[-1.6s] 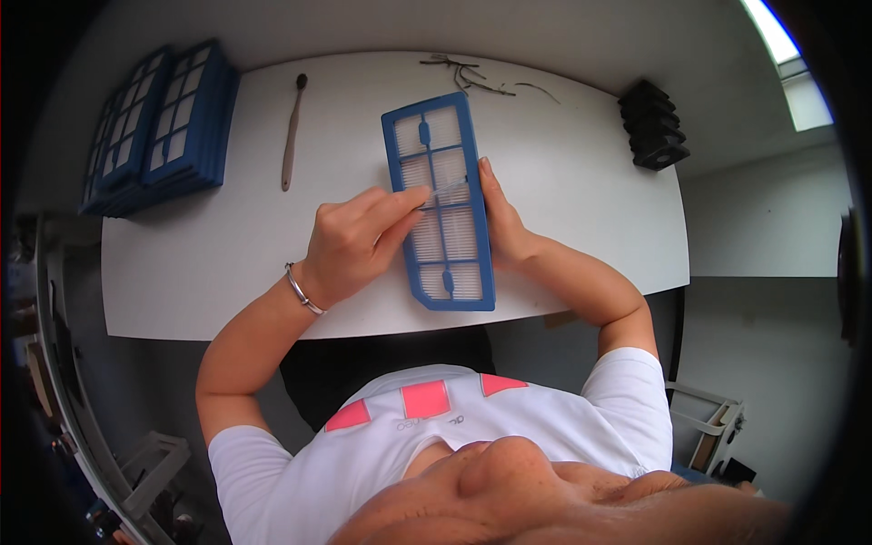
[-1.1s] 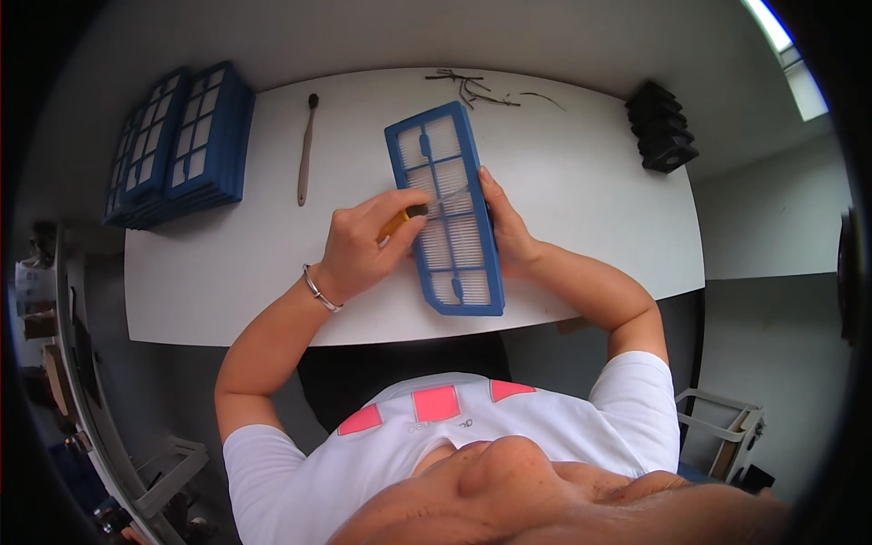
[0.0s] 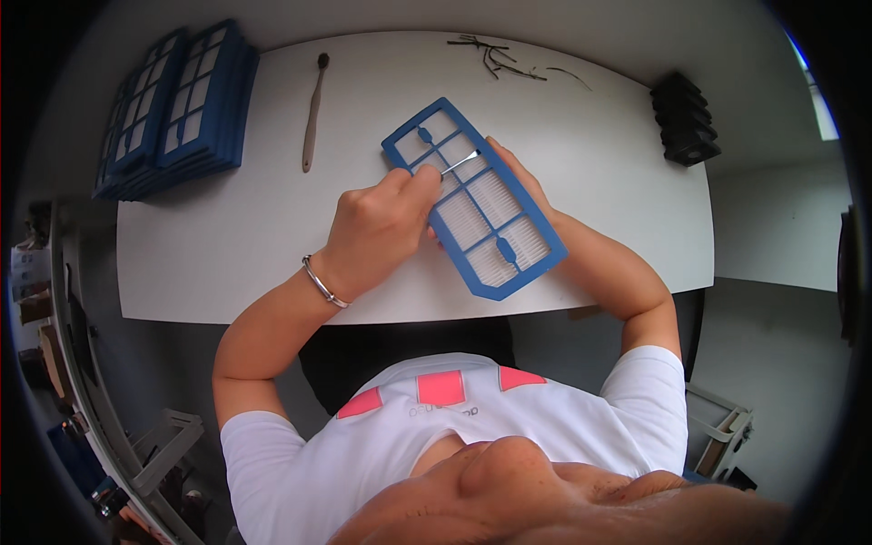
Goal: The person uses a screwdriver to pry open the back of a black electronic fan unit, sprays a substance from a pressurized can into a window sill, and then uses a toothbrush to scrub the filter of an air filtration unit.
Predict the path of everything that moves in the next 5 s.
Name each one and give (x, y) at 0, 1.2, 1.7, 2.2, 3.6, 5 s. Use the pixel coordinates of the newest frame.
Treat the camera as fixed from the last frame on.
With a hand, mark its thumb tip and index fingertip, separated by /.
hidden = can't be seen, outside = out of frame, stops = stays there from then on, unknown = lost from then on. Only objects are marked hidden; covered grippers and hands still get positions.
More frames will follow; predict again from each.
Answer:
blue-framed pleated air filter: (474, 200) (482, 208) (484, 199) (499, 170) (450, 196) (441, 207)
yellow-handled screwdriver: (444, 172) (465, 200) (467, 195) (383, 116) (373, 140) (376, 136)
left hand: (431, 196)/(426, 186) (452, 216)/(457, 190) (453, 213)/(459, 185) (401, 127)/(390, 109) (394, 146)/(407, 136) (397, 136)/(417, 144)
right hand: (489, 136)/(423, 171) (479, 147)/(422, 190) (492, 134)/(435, 169) (525, 165)/(472, 124) (460, 173)/(437, 160) (452, 177)/(440, 154)

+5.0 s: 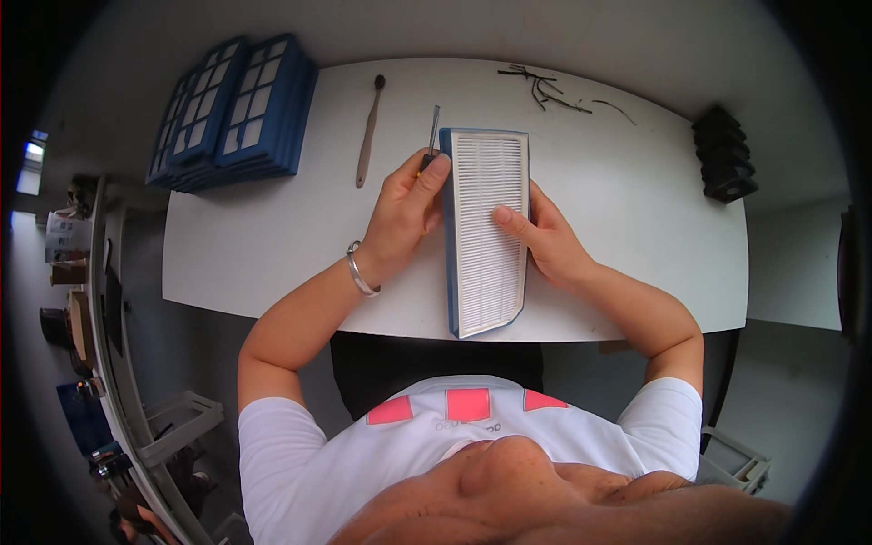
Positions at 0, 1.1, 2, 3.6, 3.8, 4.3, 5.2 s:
blue-framed pleated air filter: (485, 232) (487, 230) (478, 222) (453, 232) (455, 238) (449, 268) (453, 263)
yellow-handled screwdriver: (428, 159) (446, 183) (438, 170) (400, 106) (440, 111) (605, 141) (463, 102)
left hand: (448, 162)/(466, 170) (478, 207)/(471, 196) (464, 178)/(466, 179) (385, 116)/(392, 81) (417, 116)/(433, 93) (580, 135)/(603, 133) (386, 71)/(408, 56)
right hand: (497, 204)/(488, 181) (512, 171)/(484, 183) (506, 182)/(486, 173) (474, 214)/(476, 169) (469, 222)/(487, 156) (457, 239)/(461, 163) (462, 235)/(443, 203)

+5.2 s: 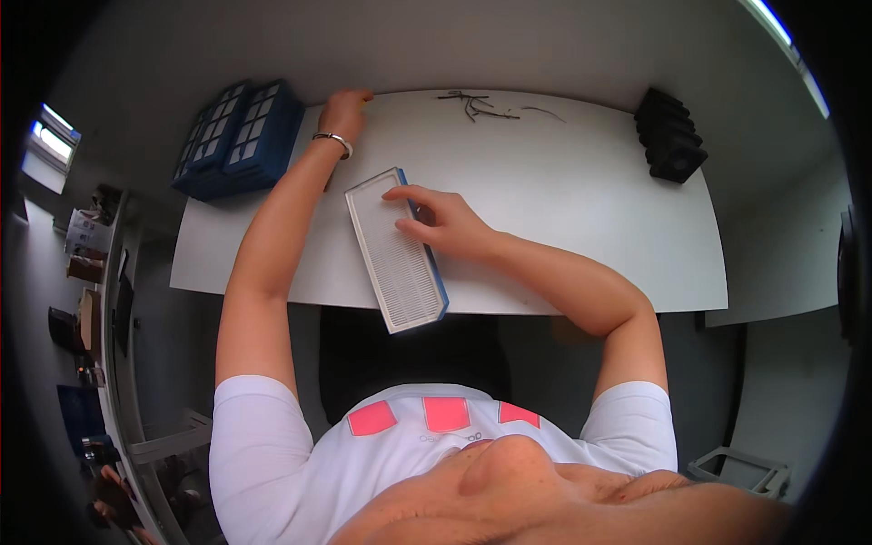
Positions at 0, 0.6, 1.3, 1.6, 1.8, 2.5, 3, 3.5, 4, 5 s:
blue-framed pleated air filter: (396, 251) (411, 221) (402, 236) (400, 244) (401, 242) (410, 244) stops
yellow-handled screwdriver: (402, 124) (336, 126) (322, 133) stops
gray-brown toothbrush: (332, 128) (332, 128) (364, 139) (370, 158) (369, 154) (373, 159) (374, 157) (365, 154) (356, 153) (357, 157)
left hand: (356, 110)/(373, 97) (332, 144)/(333, 134) (346, 155)/(345, 153) (356, 185)/(352, 182) (352, 186)/(348, 185) (366, 196)/(366, 194) (364, 204)/(385, 184) (345, 212)/(369, 190) (347, 206)/(370, 187) (342, 204)/(364, 188)
right hand: (402, 226)/(387, 202) (423, 194)/(417, 168) (419, 316)/(376, 264) (432, 331)/(374, 272) (429, 334)/(373, 270) (423, 331)/(384, 275) (424, 335)/(375, 282) (427, 339)/(375, 290) (424, 335)/(378, 295) (429, 331)/(381, 296)

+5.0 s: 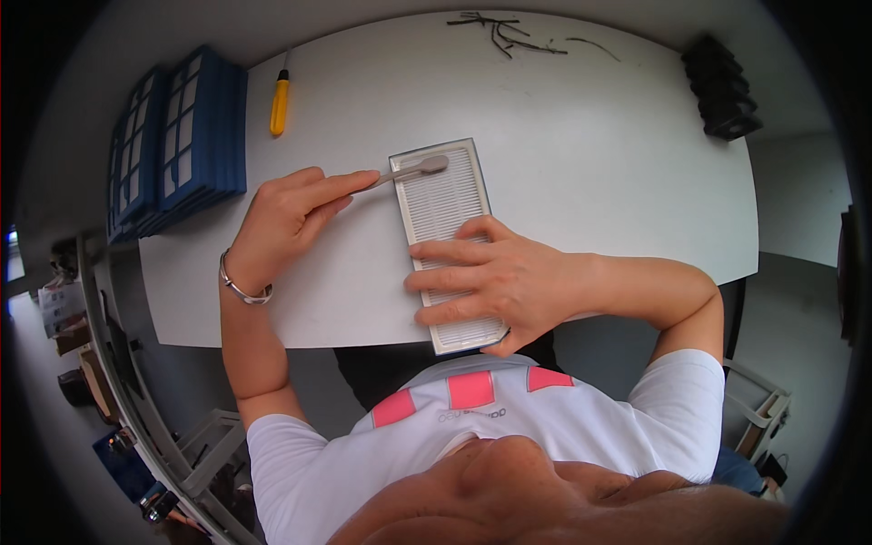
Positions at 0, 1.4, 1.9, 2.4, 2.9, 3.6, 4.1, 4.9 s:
blue-framed pleated air filter: (448, 238) (449, 221) (444, 222) (447, 216) stops
gray-brown toothbrush: (381, 178) (410, 149) (399, 152) (383, 155) (369, 158) (403, 145) (409, 148) (405, 176)
left hand: (339, 201)/(367, 174) (375, 177)/(401, 152) (363, 180)/(387, 155) (339, 184)/(368, 156) (328, 185)/(355, 154) (372, 176)/(392, 144) (382, 178)/(399, 149) (368, 208)/(395, 178)
right hand: (490, 346)/(430, 324) (487, 332)/(437, 312) (488, 332)/(444, 311) stops

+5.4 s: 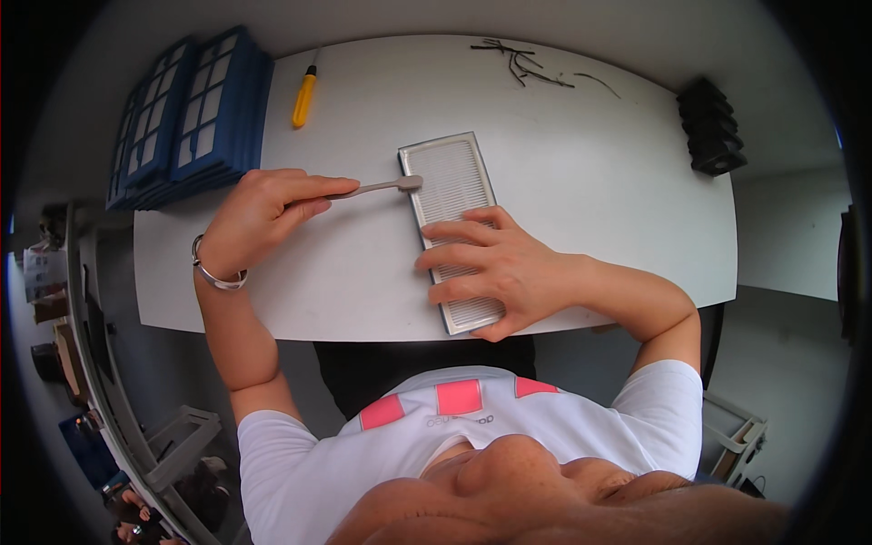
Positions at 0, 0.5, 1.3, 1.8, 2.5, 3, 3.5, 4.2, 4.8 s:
blue-framed pleated air filter: (454, 219) (457, 219) (468, 214) (461, 200) (452, 205) (440, 195) (441, 201) (436, 205) (439, 209)
gray-brown toothbrush: (360, 189) (396, 199) (406, 187) (424, 169) (432, 175) (427, 177) (438, 214) (387, 172) (414, 178)
left hand: (319, 204)/(348, 185) (349, 214)/(379, 193) (369, 205)/(397, 183) (391, 184)/(416, 164) (406, 186)/(430, 170) (398, 190)/(418, 175) (403, 219)/(429, 208) (352, 186)/(375, 168) (381, 193)/(399, 176)

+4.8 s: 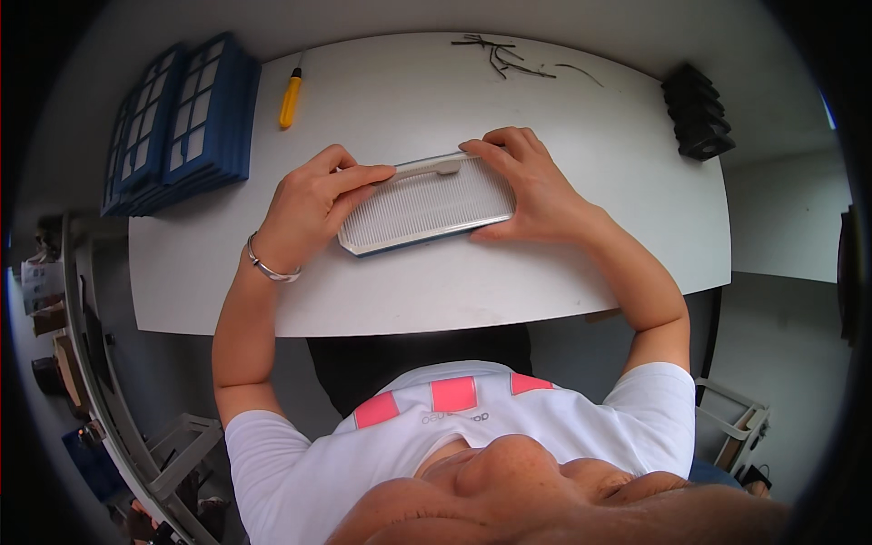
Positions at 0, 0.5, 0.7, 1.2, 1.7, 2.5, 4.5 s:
blue-framed pleated air filter: (424, 203) (425, 206) (426, 201) (444, 187) (453, 178) (452, 178) (438, 187)
gray-brown toothbrush: (396, 173) (384, 174) (353, 172) (341, 167) (331, 170) (334, 185) (430, 205)
left hand: (365, 190)/(382, 172) (354, 185)/(372, 168) (320, 186)/(342, 166) (310, 184)/(325, 163) (302, 184)/(319, 166) (303, 194)/(318, 180) (402, 219)/(421, 205)
right hand: (479, 231)/(467, 148) (487, 236)/(468, 149) (486, 228)/(473, 145) (504, 215)/(490, 134) (512, 212)/(499, 132) (511, 215)/(497, 131) (495, 218)/(485, 136)

